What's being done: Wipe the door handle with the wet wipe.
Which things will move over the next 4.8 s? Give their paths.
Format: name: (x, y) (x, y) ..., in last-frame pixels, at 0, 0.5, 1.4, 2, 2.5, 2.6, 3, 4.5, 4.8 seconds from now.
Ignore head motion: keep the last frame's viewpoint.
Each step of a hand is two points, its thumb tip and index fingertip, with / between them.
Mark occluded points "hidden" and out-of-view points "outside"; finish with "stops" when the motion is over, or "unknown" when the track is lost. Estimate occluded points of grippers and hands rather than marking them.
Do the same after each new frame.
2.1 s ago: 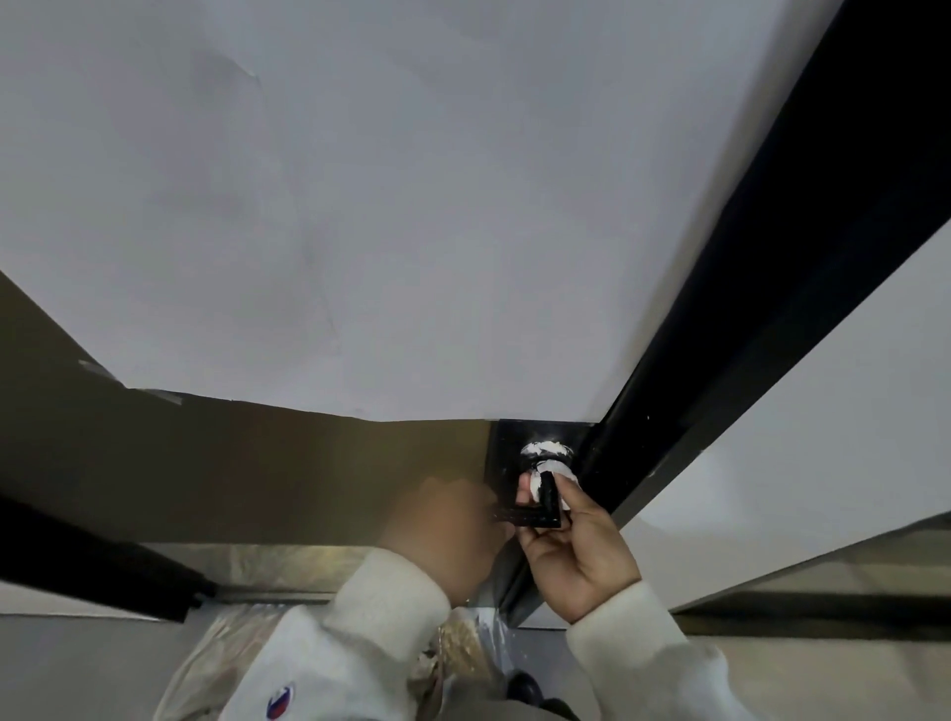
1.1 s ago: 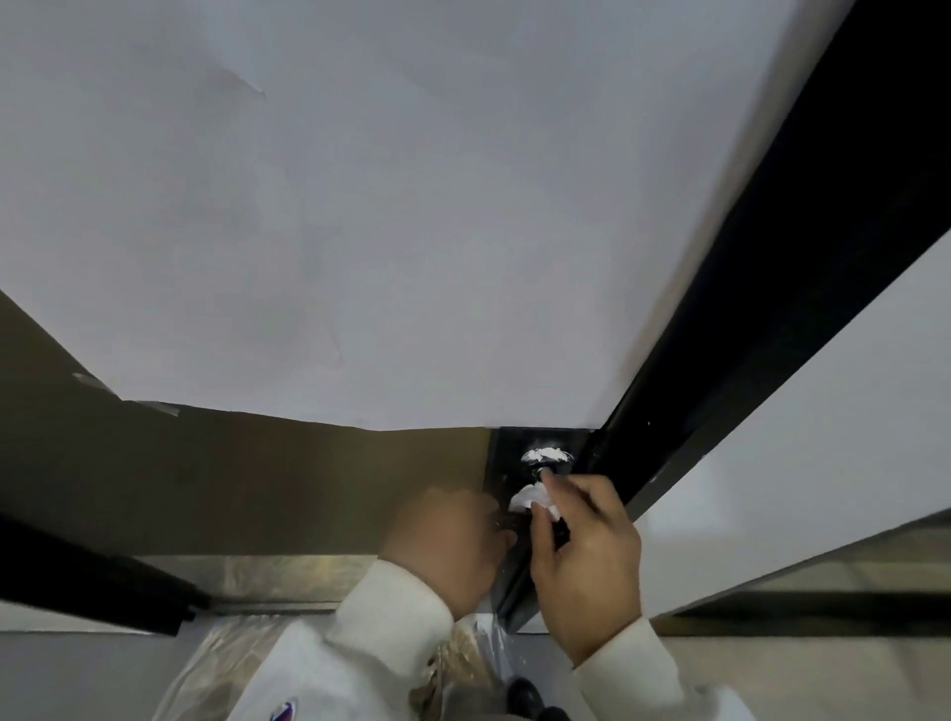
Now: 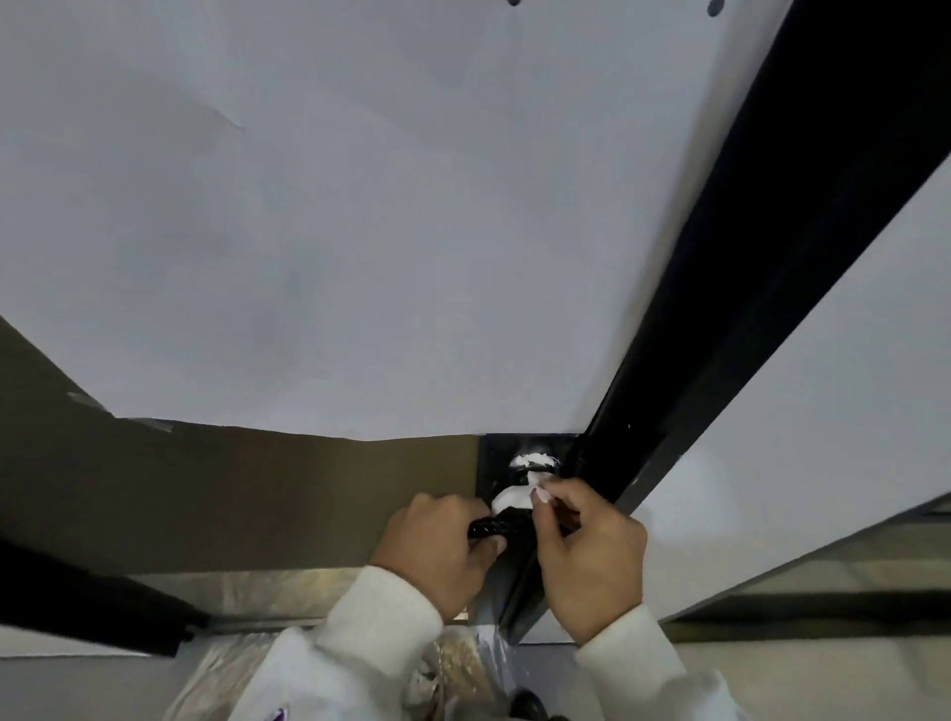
white wet wipe: (520, 494) (545, 486) (546, 508) (509, 473) (502, 477) (505, 478) (522, 480) (511, 474) (537, 474)
left hand: (502, 529)/(490, 532) (504, 531)/(487, 538) (508, 530)/(490, 534) (502, 527)/(493, 525) (501, 530)/(497, 523) (501, 528)/(496, 523) (503, 529)/(492, 529) (500, 526)/(501, 504) (523, 498)/(533, 465)
right hand: (540, 491)/(535, 487) (546, 489)/(518, 492) (561, 520)/(559, 490) (535, 493)/(527, 476) (526, 509)/(519, 483) (530, 514)/(521, 477) (551, 508)/(539, 480) (530, 483)/(512, 474) (553, 492)/(540, 465)

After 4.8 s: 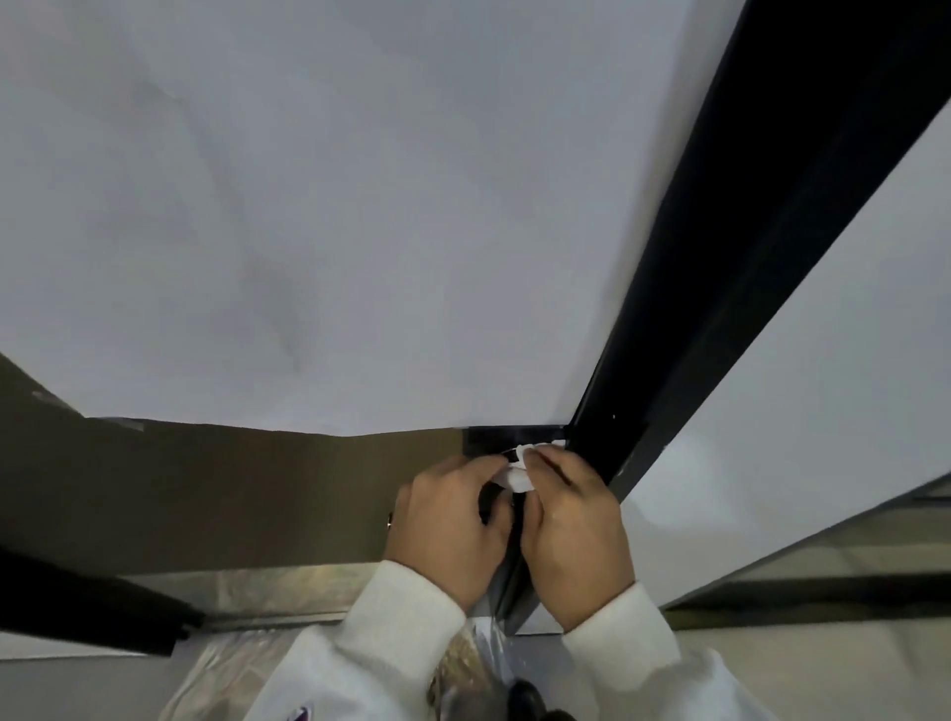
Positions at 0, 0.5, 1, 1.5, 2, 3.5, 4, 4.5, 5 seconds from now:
white wet wipe: (520, 467) (517, 464) (521, 456) (507, 449) (552, 455) (491, 466) (547, 464) (532, 477) (527, 478)
left hand: (505, 491)/(516, 458) (483, 462)/(484, 465) (516, 474)/(516, 458) (494, 504)/(516, 462) (507, 524)/(496, 512) (486, 519)/(491, 514) (498, 517)/(502, 502) (504, 523)/(500, 495) (504, 518)/(495, 494)
right hand: (537, 486)/(524, 458) (537, 479)/(531, 458) (528, 502)/(531, 466) (527, 487)/(519, 458) (542, 471)/(535, 484) (495, 510)/(493, 471) (528, 487)/(542, 464) (525, 476)/(519, 476) (532, 484)/(523, 477)

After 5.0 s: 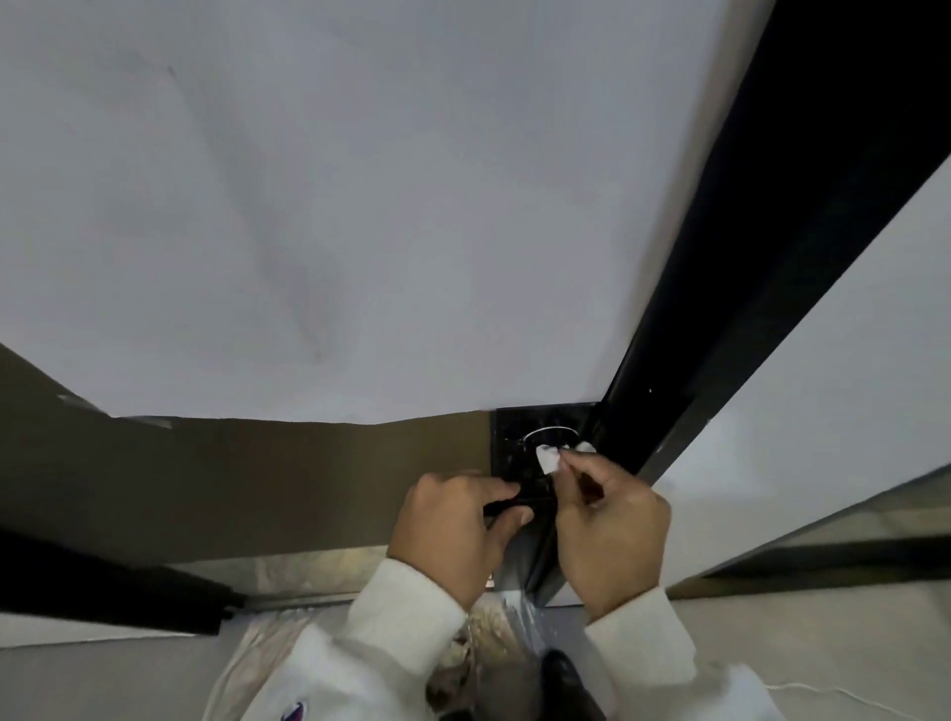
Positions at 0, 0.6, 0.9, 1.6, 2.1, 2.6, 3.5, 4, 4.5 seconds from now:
white wet wipe: (556, 456) (520, 453) (509, 455) (555, 534) (509, 448) (530, 461) (534, 450) (571, 446) (553, 505)
left hand: (534, 498)/(523, 475) (524, 502)/(526, 481) (508, 509)/(510, 505) (499, 506)/(493, 485) stops
right hand: (562, 463)/(552, 456) (543, 455)/(537, 442) (535, 489)/(528, 489) (572, 536)/(598, 541) (510, 455)/(511, 452) (552, 479)/(569, 458) (539, 464)/(534, 464) (571, 460)/(578, 443) (567, 515)/(570, 503)

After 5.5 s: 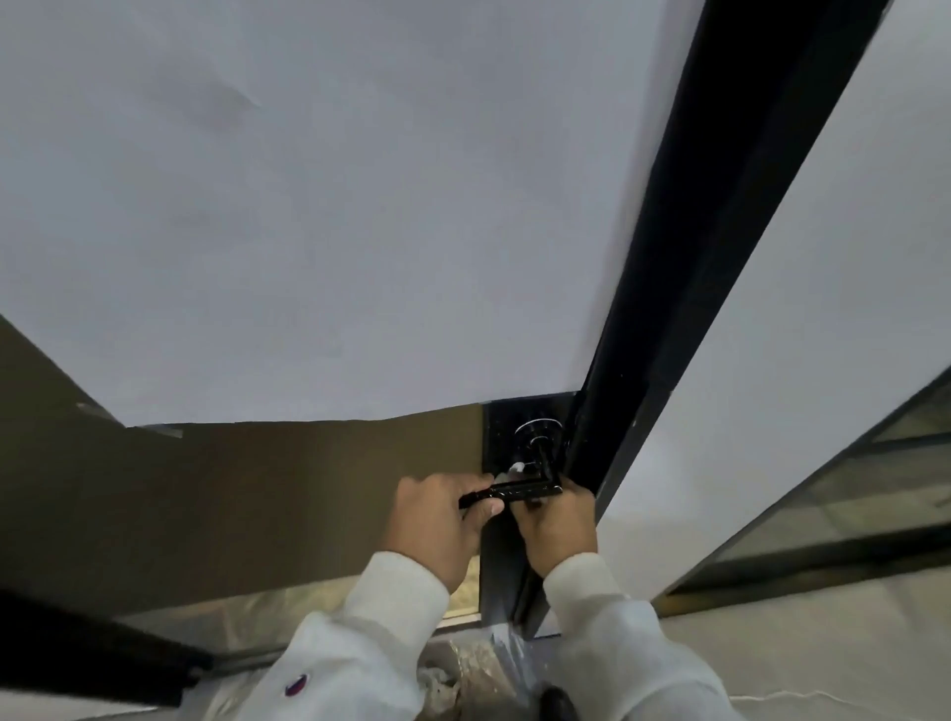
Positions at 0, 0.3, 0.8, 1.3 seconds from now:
white wet wipe: (517, 468) (520, 473) (547, 453) (504, 485)
left hand: (500, 492)/(497, 467) (497, 491)/(494, 466) (500, 493)/(492, 474) (509, 496)/(504, 450)
right hand: (513, 487)/(514, 487) (536, 499)/(532, 480) (558, 468)/(547, 459) (518, 496)/(505, 488)

